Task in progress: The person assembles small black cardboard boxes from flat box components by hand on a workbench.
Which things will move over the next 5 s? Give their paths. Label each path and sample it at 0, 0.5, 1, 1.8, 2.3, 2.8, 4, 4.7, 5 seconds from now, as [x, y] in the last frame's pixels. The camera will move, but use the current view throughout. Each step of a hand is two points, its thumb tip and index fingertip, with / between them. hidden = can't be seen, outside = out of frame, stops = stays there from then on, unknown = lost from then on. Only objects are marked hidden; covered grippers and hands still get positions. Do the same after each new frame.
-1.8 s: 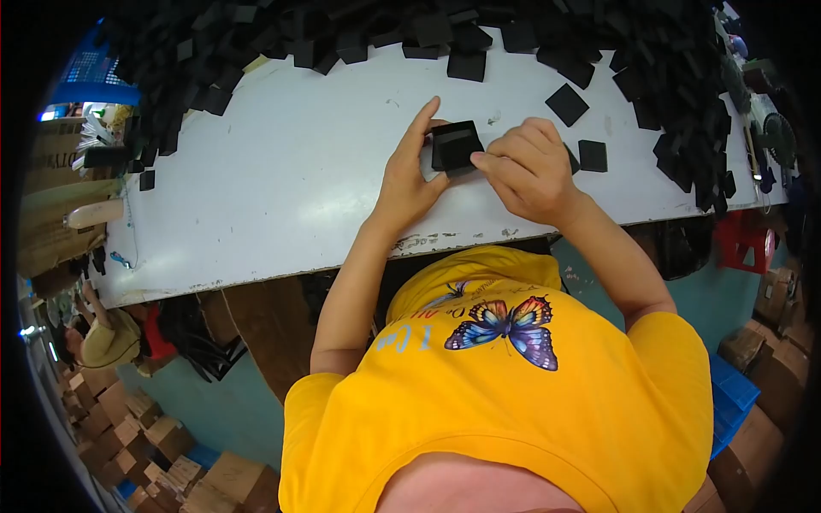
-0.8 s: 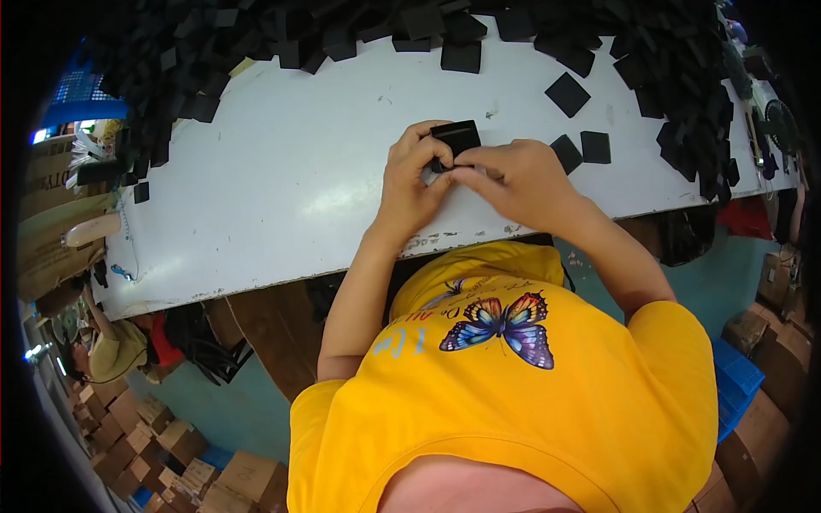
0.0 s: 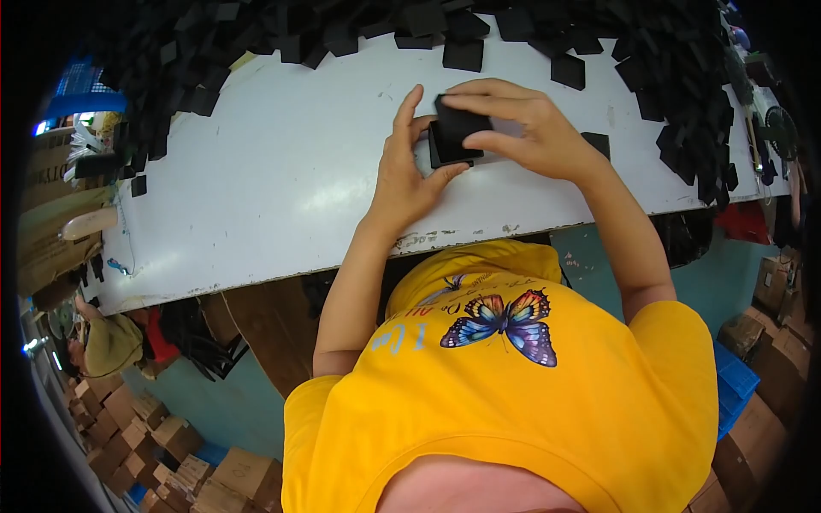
black box base: [452, 150] [440, 155] [435, 154] [431, 154] [437, 157] [452, 169] hidden hidden hidden
black box lid: [462, 122] [460, 143] [456, 140] [455, 141] [455, 141] [449, 148] hidden hidden hidden
black box lid: [463, 53] [463, 53] [463, 53] [463, 53] [463, 53] [463, 53] [463, 53] [485, 55] [497, 56]
left hand: [460, 170]/[415, 92] [461, 169]/[460, 110] [459, 172]/[441, 97] [459, 170]/[432, 92] [458, 174]/[455, 122] [313, 67]/[298, 26] [460, 178]/[416, 102] [464, 185]/[440, 146] [470, 182]/[440, 129]
right hand: [474, 146]/[451, 108] [465, 169]/[443, 138] [475, 166]/[441, 148] [471, 168]/[437, 149] [470, 160]/[442, 140] [484, 91]/[472, 60] [467, 132]/[459, 124] [480, 70]/[466, 53] [508, 40]/[493, 31]

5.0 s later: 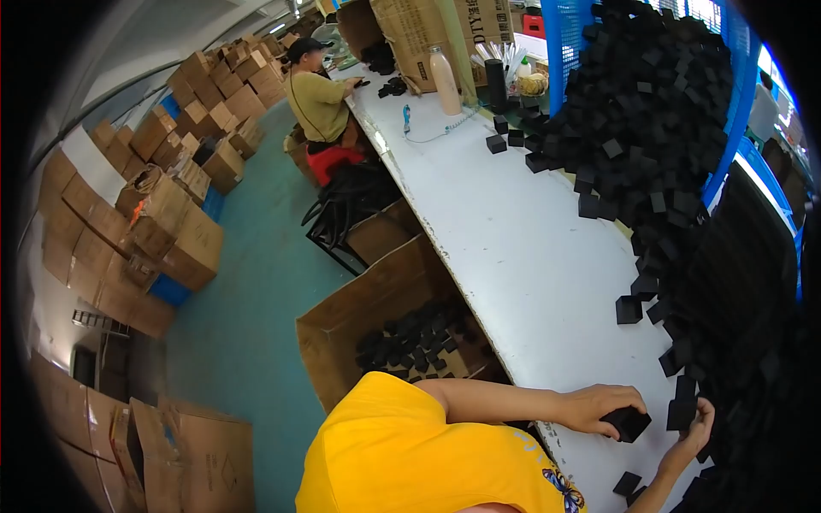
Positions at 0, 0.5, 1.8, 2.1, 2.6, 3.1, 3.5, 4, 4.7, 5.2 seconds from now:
black box lid: [681, 414] [634, 423] [629, 418] [628, 422] [634, 423] [636, 419] [631, 423] [643, 428] hidden hidden
black box base: [629, 309] [629, 309] [629, 309] [629, 309] [629, 309] [629, 309] [629, 309] [629, 309] [639, 421] [637, 427]
black foam insert: hidden hidden hidden hidden hidden hidden hidden hidden [695, 409] [646, 429]
left hand: [611, 442]/[640, 412] [611, 441]/[653, 404] [610, 435]/[639, 417] [608, 427]/[628, 416] [610, 433]/[649, 392] [610, 429]/[650, 379] [610, 432]/[642, 407] [617, 419]/[651, 383] [619, 433]/[658, 394] [618, 442]/[661, 400]
right hand: [692, 414]/[694, 403] [653, 405]/[645, 407] [617, 436]/[650, 405] [628, 432]/[642, 408] [639, 440]/[669, 413] [620, 435]/[634, 410] [615, 435]/[633, 411] [651, 436]/[668, 412] [703, 415]/[708, 402] [657, 429]/[660, 422]

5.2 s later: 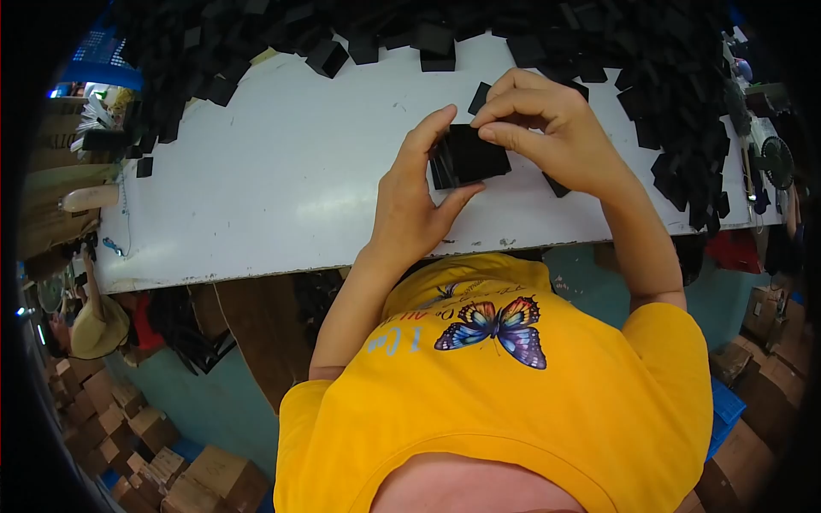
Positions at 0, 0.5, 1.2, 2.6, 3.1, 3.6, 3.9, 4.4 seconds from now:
black box base: hidden hidden hidden [434, 166] [438, 173] [447, 177] [447, 181] [442, 189]
black box base: hidden hidden hidden [435, 162] [444, 167] [457, 171] [455, 177] [450, 184]
black box base: [471, 156] [473, 158] [476, 155] [450, 160] [458, 167] [466, 166] [462, 169] [461, 172]
black box lid: [481, 99] [487, 101] [491, 103] [462, 146] [473, 149] [478, 152] [473, 159] [469, 162]
left hand: [478, 188]/[445, 109] [477, 186]/[464, 142] [482, 185]/[466, 145] [475, 188]/[446, 108] [480, 186]/[471, 144] [486, 190]/[463, 143] [484, 192]/[462, 144] [462, 199]/[454, 154]
right hand: [489, 134]/[482, 125] [481, 140]/[477, 129] [493, 124]/[493, 87] [499, 184]/[466, 148] [487, 185]/[469, 151] [537, 113]/[506, 88] [472, 114]/[445, 101] [489, 136]/[450, 129]

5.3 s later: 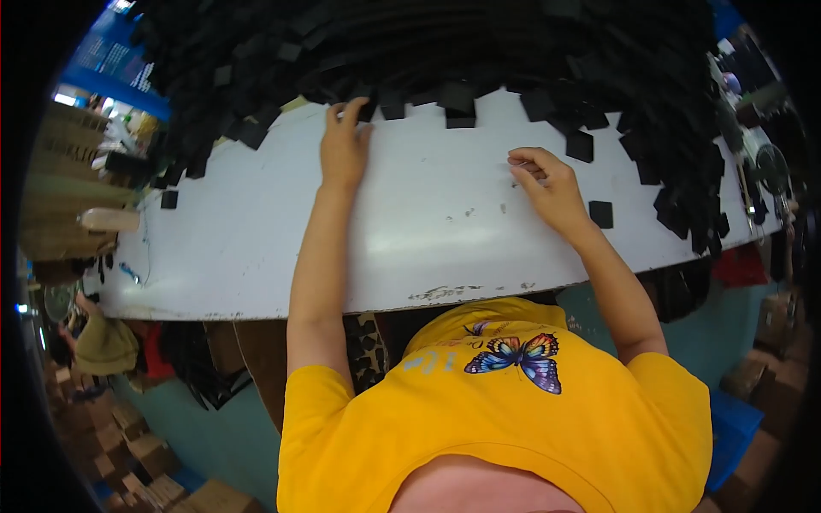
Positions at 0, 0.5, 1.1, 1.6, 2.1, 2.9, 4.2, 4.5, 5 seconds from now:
black box base: [363, 109] [359, 120] [468, 218] [500, 233] [503, 234] [499, 238] hidden hidden hidden
black foam insert: [574, 222] [574, 222] [573, 220] [500, 222] [503, 233] hidden hidden hidden hidden
black box lid: hidden hidden [553, 160] [553, 160] [553, 160] [502, 227] stops
black box lid: [538, 105] [539, 105] [514, 150] [514, 150] [514, 150] [514, 150] [514, 150] [529, 139] [535, 164]
black box base: [459, 117] [459, 117] [459, 117] [459, 117] [459, 117] [459, 117] [459, 117] [458, 111] [455, 202]
left hand: [368, 130]/[361, 102] [378, 133]/[355, 106] [484, 239]/[454, 216] [493, 252]/[472, 215] [497, 253]/[496, 225] [498, 255]/[483, 206] [489, 219]/[486, 179] [464, 127]/[455, 113] [477, 218]/[446, 162]
right hand: [514, 169]/[511, 156] [541, 104]/[548, 84] [571, 229]/[579, 210] [505, 213]/[504, 207] [510, 213]/[506, 197] [496, 209]/[490, 205] [525, 186]/[528, 157] [534, 160]/[531, 143] [598, 171]/[603, 157]

